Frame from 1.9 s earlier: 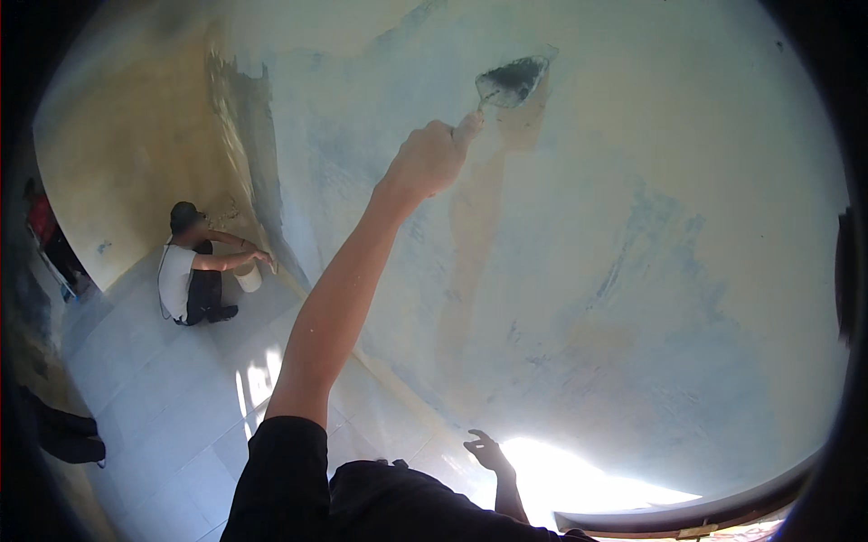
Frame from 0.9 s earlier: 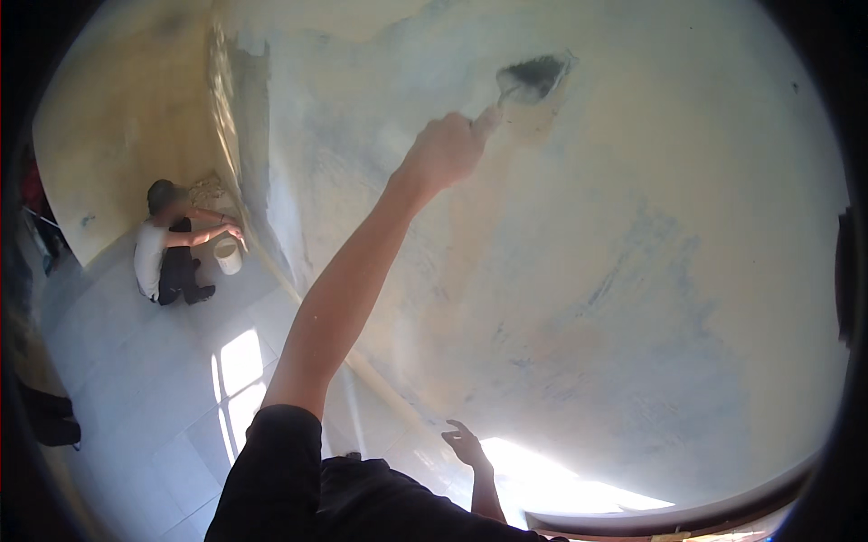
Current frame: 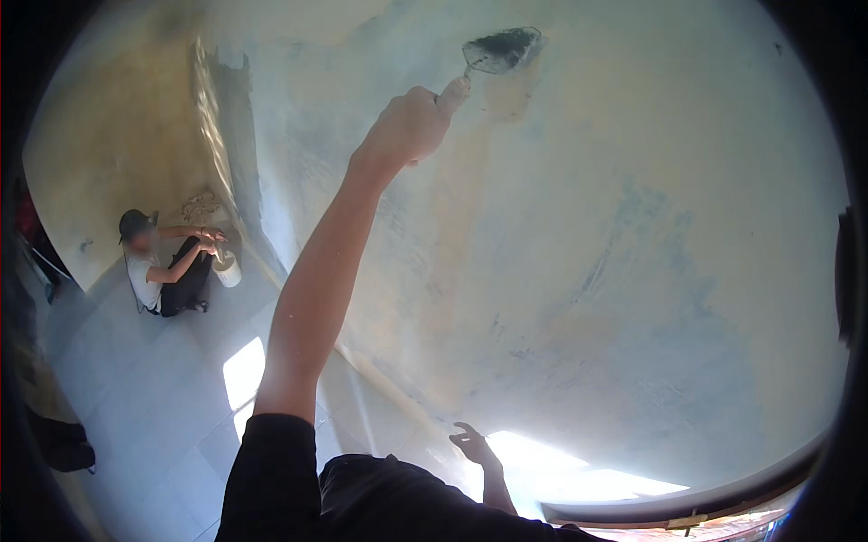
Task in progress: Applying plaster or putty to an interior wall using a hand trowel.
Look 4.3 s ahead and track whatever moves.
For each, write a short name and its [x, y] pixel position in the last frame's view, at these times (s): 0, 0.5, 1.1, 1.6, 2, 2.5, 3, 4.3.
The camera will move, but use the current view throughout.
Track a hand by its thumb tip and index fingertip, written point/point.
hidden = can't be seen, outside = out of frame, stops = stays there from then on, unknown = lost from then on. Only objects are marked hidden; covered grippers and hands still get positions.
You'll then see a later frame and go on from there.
pointed metal hand trowel: [492, 54] [507, 48] [508, 40] [522, 53] [534, 26] [505, 55] [503, 36] [518, 358]
left hand: [466, 87]/[435, 133] [476, 87]/[437, 145] [473, 81]/[427, 132] [488, 92]/[440, 151] [501, 62]/[446, 130] [480, 84]/[429, 151] [475, 78]/[427, 147] [501, 390]/[492, 417]
right hand: [451, 437]/[458, 424] [447, 456]/[455, 442] [446, 457]/[454, 442] [439, 463]/[446, 449] [442, 467]/[450, 452] [438, 465]/[445, 449] [440, 472]/[448, 457] [464, 491]/[464, 478]

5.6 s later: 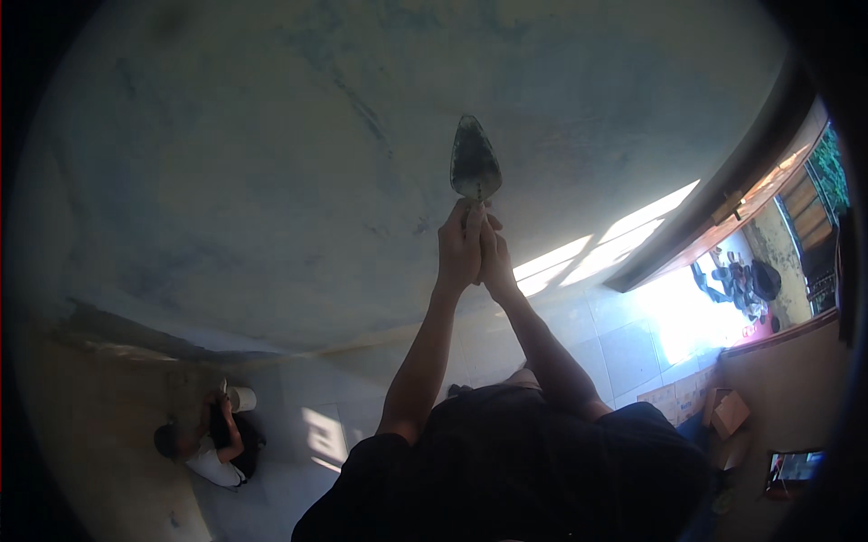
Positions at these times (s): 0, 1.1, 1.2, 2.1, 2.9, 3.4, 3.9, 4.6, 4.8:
pointed metal hand trowel: [475, 171] [471, 152] [471, 164] [466, 121] [451, 107] [434, 142] [417, 121] [407, 120] [411, 139]
left hand: [474, 206]/[486, 207] [472, 196]/[482, 190] [472, 197]/[483, 192] [470, 165]/[484, 165] [456, 150]/[472, 154] [440, 182]/[458, 184] [421, 167]/[442, 169] [410, 173]/[433, 176] [416, 177]/[438, 180]
right hand: [481, 220]/[465, 226] [482, 221]/[471, 216] [480, 226]/[472, 217] [484, 191]/[468, 198] [472, 178]/[455, 184] [453, 217]/[450, 197] [441, 188]/[427, 201] [429, 197]/[419, 204] [420, 219]/[425, 197]

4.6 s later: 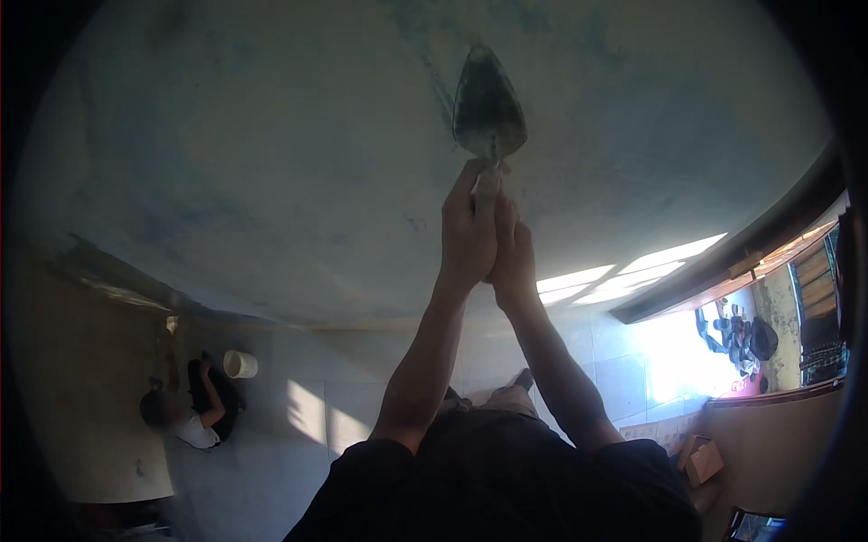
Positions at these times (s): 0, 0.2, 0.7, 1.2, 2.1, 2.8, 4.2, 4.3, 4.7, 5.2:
pointed metal hand trowel: [490, 119] [491, 140] [489, 147] [485, 167] [450, 188] [451, 187] [413, 171] [416, 167] [413, 172] [412, 162]
left hand: [487, 176]/[506, 184] [491, 181]/[509, 189] [490, 202]/[508, 207] [482, 220]/[498, 223] [454, 223]/[472, 224] [453, 223]/[470, 221] [412, 210]/[432, 213] [412, 211]/[433, 214] [414, 209]/[432, 212] [409, 215]/[429, 217]
right hand: [494, 204]/[476, 208] [481, 225]/[488, 202] [501, 235]/[482, 235] [482, 251]/[475, 242] [467, 247]/[455, 246] [467, 241]/[446, 249] [427, 233]/[408, 251] stops

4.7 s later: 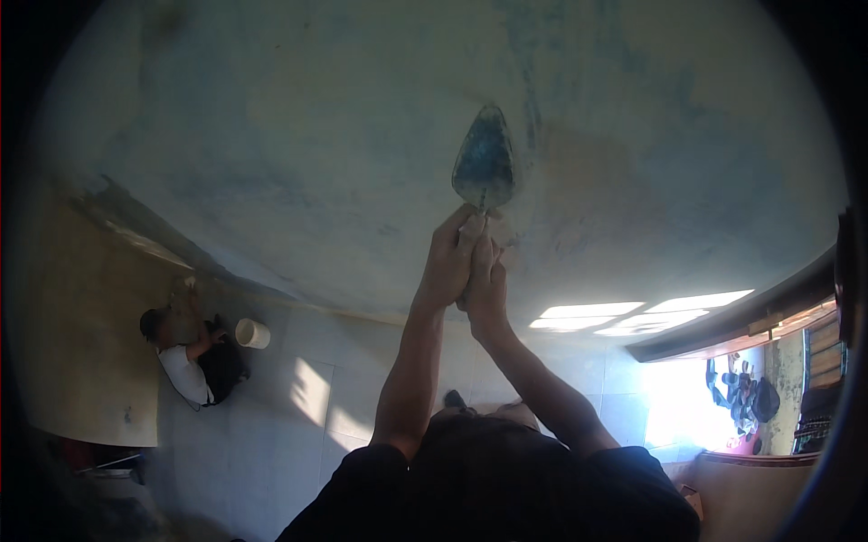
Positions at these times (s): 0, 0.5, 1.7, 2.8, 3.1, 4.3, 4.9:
pointed metal hand trowel: [484, 171] [484, 160] [585, 260] [632, 289] [638, 285] [656, 308] [646, 311]
left hand: [480, 207]/[496, 213] [474, 212]/[492, 218] [581, 288]/[589, 298] [634, 315]/[634, 326] [639, 309]/[639, 322] [664, 322]/[659, 323] [654, 326]/[650, 325]
right hand: [489, 231]/[460, 252] [486, 236]/[459, 253] [582, 303]/[560, 317] [622, 331]/[614, 323] [640, 320]/[614, 324] [640, 328]/[640, 325] [630, 331]/[629, 328]

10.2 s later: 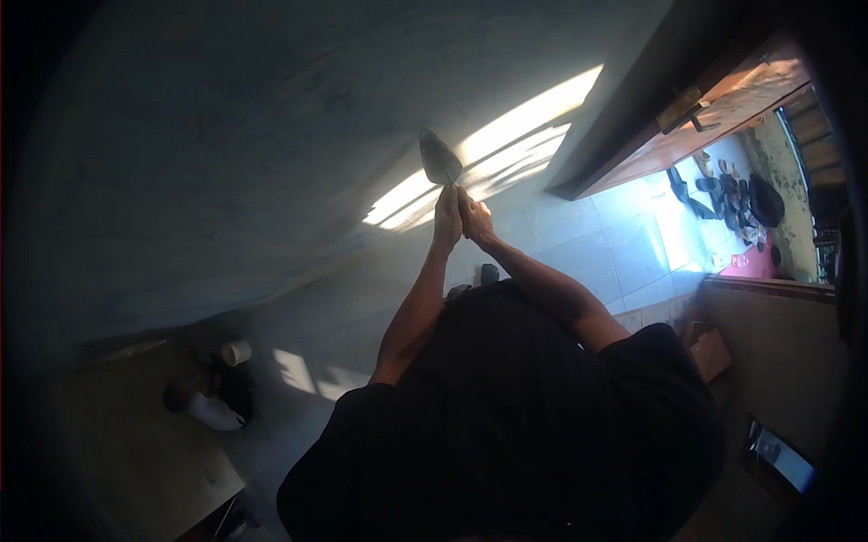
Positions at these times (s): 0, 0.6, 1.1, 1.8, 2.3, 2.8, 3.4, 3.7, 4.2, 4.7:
pointed metal hand trowel: [441, 164] [444, 170] [350, 265] [321, 289] [340, 270] [352, 225] [376, 220] [378, 221] [386, 220] [389, 224]
left hand: [451, 187]/[464, 198] [455, 192]/[462, 198] [364, 281]/[375, 286] [333, 304]/[349, 308] [347, 289]/[361, 296] [361, 247]/[370, 258] [386, 226]/[393, 243] [386, 233]/[389, 241] stops
right hand: [455, 208]/[455, 187] [458, 208]/[460, 212] [393, 227]/[386, 202] [400, 192]/[358, 185] [398, 191]/[357, 184] [389, 289]/[387, 271] [384, 272]/[389, 269] [382, 270]/[384, 267] [380, 268]/[380, 268] [391, 279]/[390, 272]

